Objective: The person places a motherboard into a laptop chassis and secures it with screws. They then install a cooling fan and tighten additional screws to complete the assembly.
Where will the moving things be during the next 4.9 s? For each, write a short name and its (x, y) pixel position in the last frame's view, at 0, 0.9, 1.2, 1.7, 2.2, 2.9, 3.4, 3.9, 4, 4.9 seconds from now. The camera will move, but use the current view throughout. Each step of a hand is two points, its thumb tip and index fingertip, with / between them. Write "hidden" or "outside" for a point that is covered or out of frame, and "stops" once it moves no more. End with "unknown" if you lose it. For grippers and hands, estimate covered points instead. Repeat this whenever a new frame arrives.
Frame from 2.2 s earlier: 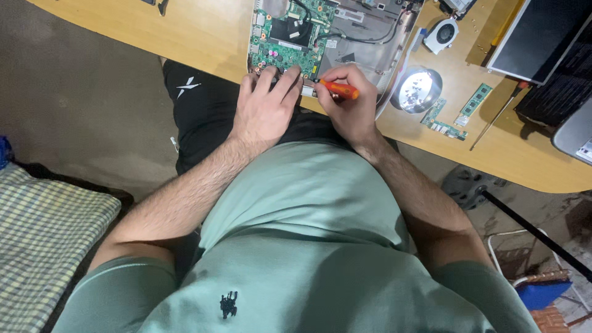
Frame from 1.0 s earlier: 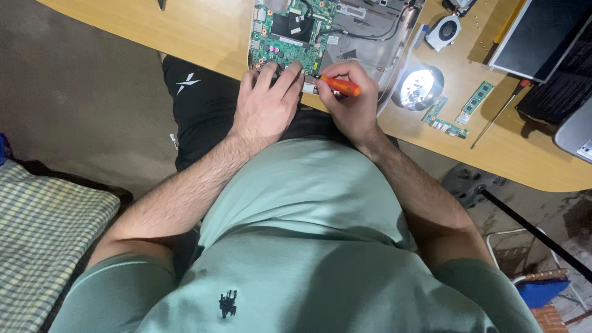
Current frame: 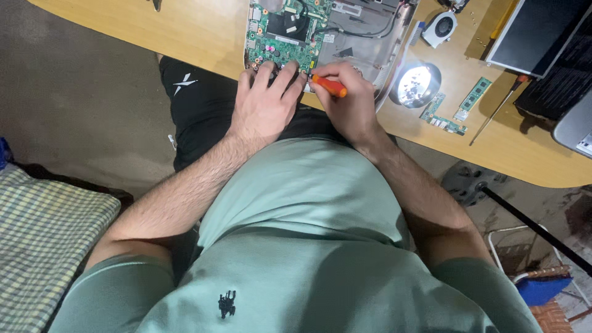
orange-handled screwdriver: (328, 85) (314, 82) (312, 82) hidden hidden (307, 78) stops
right hand: (312, 83)/(318, 73) (314, 84)/(330, 90) (315, 79)/(329, 96) (309, 73)/(325, 96) (313, 80)/(325, 84) (307, 82)/(321, 84) (310, 80)/(321, 88) (315, 82)/(321, 86) (311, 84)/(319, 85) (306, 79)/(318, 81)

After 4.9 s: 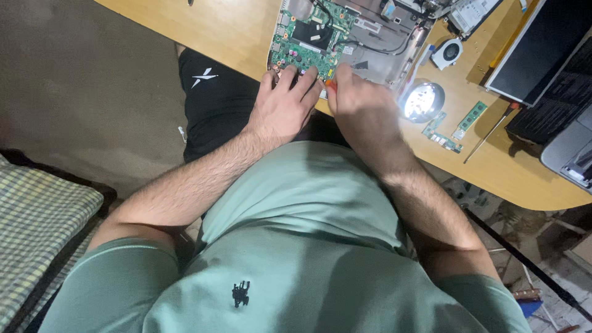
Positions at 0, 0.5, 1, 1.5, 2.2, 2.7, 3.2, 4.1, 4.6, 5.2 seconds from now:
orange-handled screwdriver: (331, 85) (330, 85) hidden hidden (327, 87) (372, 136) (419, 145) (447, 131) (444, 128) (457, 131)
left hand: (316, 96)/(320, 84) (316, 101)/(321, 84) (316, 101)/(322, 85) (317, 102)/(321, 87) (315, 102)/(320, 82) (311, 110)/(328, 84) stops
right hand: (329, 85)/(340, 87) (333, 81)/(342, 90) (325, 88)/(336, 94) (334, 96)/(333, 92) (330, 89)/(338, 83) (363, 138)/(368, 130) (413, 140)/(416, 138) (440, 122)/(449, 126) (436, 119)/(447, 121) (447, 123)/(460, 126)

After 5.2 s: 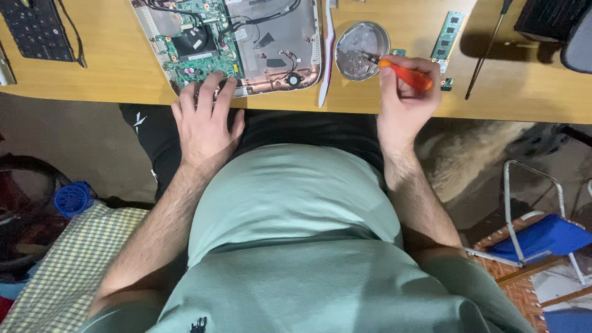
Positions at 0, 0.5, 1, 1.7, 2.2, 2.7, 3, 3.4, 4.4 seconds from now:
orange-handled screwdriver: (403, 73) (337, 68) (247, 69) (198, 72) (182, 80) (185, 81) (185, 84) stops
left hand: (239, 113)/(233, 79) (237, 110)/(232, 87) (182, 100)/(151, 84) (184, 97)/(155, 69) (185, 99)/(156, 66) (181, 98)/(156, 67) (183, 97)/(156, 66) (180, 93)/(157, 67) (175, 92)/(154, 68)
right hand: (389, 67)/(403, 65) (318, 71)/(336, 55) (226, 79)/(241, 59) (187, 85)/(197, 61) (174, 91)/(178, 71) (178, 92)/(180, 73) (180, 95)/(177, 76) (182, 94)/(180, 75) (179, 93)/(183, 77)

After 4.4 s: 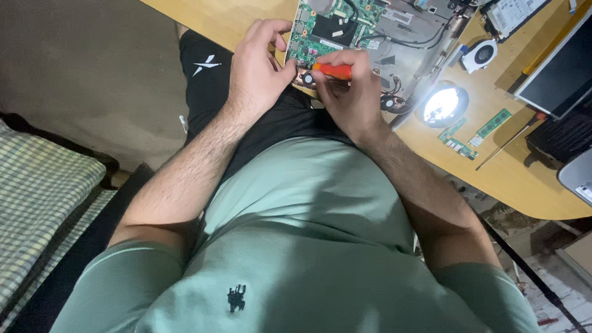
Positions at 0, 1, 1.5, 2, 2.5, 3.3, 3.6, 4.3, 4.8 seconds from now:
orange-handled screwdriver: (332, 70) (315, 72) (300, 70) (293, 66) (292, 68) (290, 70) (292, 70) (297, 70) hidden
right hand: (315, 71)/(336, 61) (311, 75)/(313, 70) (298, 70)/(320, 79) (297, 64)/(309, 83) (316, 62)/(306, 73) (298, 68)/(309, 75) (297, 59)/(317, 72) (294, 70)/(318, 73) (299, 65)/(317, 72)

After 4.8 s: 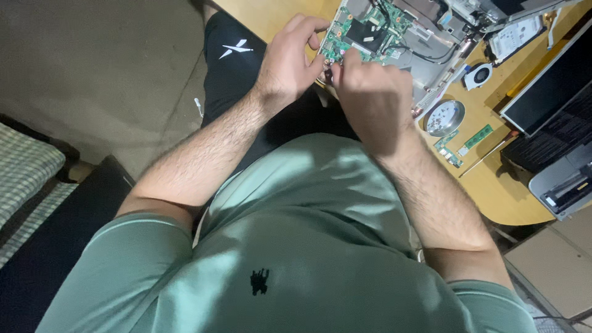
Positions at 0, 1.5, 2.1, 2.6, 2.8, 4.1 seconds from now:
orange-handled screwdriver: hidden (409, 140) (428, 153) (435, 161) (454, 153) (483, 139)
left hand: (318, 55)/(330, 29) (333, 48)/(341, 34) (408, 144)/(408, 142) (410, 146)/(413, 144) (411, 142)/(417, 135) (439, 127)/(446, 124)
right hand: (334, 63)/(355, 72) (395, 143)/(402, 134) (428, 154)/(426, 147) (424, 156)/(428, 153) (443, 145)/(450, 144) (474, 135)/(484, 133)

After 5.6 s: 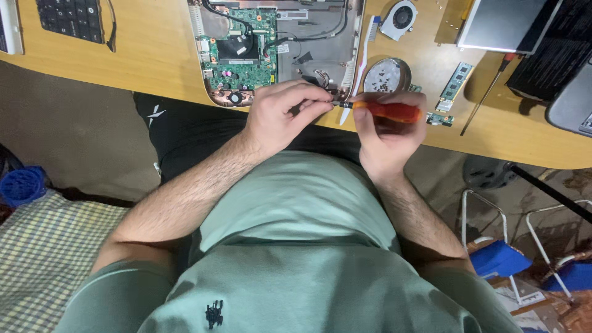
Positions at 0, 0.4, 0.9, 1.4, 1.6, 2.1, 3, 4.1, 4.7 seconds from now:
orange-handled screwdriver: (384, 110) (377, 122) (373, 122) (322, 103) (305, 94) (287, 35) (240, 2) (236, 8) (211, 7)
left hand: (329, 101)/(329, 99) (329, 104)/(330, 103) (313, 110)/(313, 99) (191, 48)/(175, 25) (192, 50)/(185, 24) (254, 51)/(243, 12) (243, 62)/(227, 30) (246, 64)/(230, 31) (244, 58)/(226, 26)
right hand: (354, 106)/(378, 102) (348, 119)/(372, 114) (345, 116)/(367, 113) (299, 108)/(315, 95) (284, 101)/(298, 85) (265, 42)/(279, 27) (222, 6)/outside (217, 12)/(225, 3) (213, 15)/(210, 4)

